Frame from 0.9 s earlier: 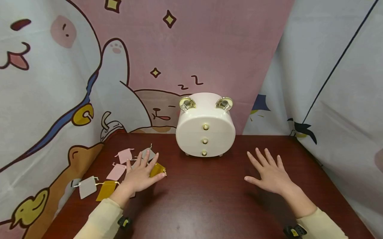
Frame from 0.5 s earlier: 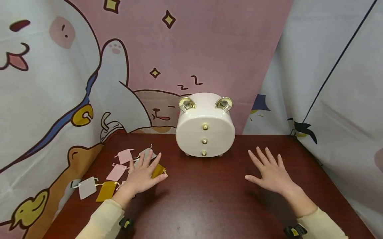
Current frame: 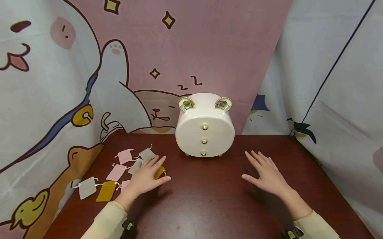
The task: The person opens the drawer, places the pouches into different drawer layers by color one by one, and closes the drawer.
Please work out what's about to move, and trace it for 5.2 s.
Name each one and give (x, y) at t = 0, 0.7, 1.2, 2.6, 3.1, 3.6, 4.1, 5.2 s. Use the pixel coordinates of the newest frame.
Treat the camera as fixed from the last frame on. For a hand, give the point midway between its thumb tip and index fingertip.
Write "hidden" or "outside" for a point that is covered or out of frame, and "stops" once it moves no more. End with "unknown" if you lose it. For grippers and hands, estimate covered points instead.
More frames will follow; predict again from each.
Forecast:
white drawer with gold knob: (205, 125) (205, 125) (205, 125) (205, 125) (205, 125) (206, 126) (205, 130) (207, 141)
left hand: (171, 167) (181, 159) (192, 153) (210, 130) (213, 129) (212, 129) (212, 138) (214, 160)
right hand: (248, 165) (243, 157) (238, 148) (232, 114) stops

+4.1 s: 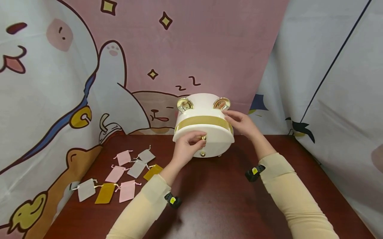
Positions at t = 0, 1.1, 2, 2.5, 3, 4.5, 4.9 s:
white drawer with gold knob: (204, 131) (205, 142) stops
left hand: (210, 138) (213, 160) (198, 169) (171, 170) (146, 165) (132, 183) (133, 183)

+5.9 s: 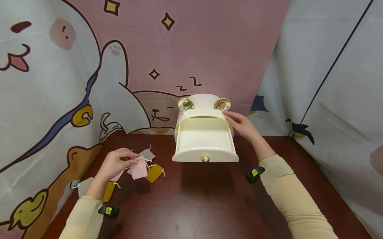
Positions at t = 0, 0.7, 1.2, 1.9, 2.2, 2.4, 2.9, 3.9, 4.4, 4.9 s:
pink drawstring pouch: (139, 169) (155, 155) (169, 148) (195, 133) (206, 129) (209, 128) (213, 130) (213, 140) stops
left hand: (142, 160) (160, 146) (174, 138) (200, 122) (211, 118) (215, 117) (218, 120) (213, 126) (200, 130) (184, 134)

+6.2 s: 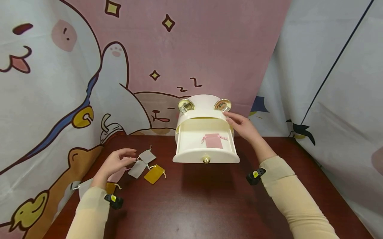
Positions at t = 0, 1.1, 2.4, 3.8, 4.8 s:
pink drawstring pouch: (117, 176) (116, 175) (117, 175) (129, 160) (158, 147)
left hand: (139, 156) (127, 167) (125, 172) (135, 153) (166, 139)

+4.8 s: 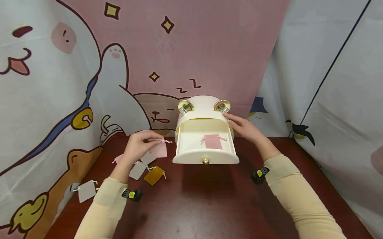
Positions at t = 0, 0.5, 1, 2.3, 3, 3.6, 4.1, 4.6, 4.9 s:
pink drawstring pouch: (158, 148) (172, 142) (183, 135) (198, 142) stops
left hand: (166, 140) (179, 132) (191, 125) (195, 129) (172, 138) (151, 145) (137, 148) (128, 151) (127, 154)

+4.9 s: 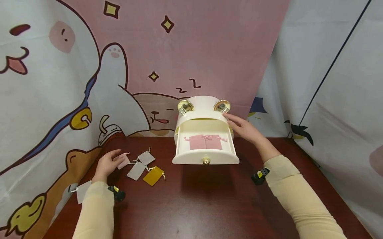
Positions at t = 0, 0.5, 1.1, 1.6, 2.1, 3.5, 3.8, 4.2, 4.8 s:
pink drawstring pouch: (123, 161) (123, 161) (122, 161) (122, 163) (121, 165) (125, 158) (131, 152) (139, 146) (153, 139)
left hand: (126, 154) (126, 157) (124, 159) (121, 161) (119, 163) (124, 151) (131, 145) (141, 138) (155, 131)

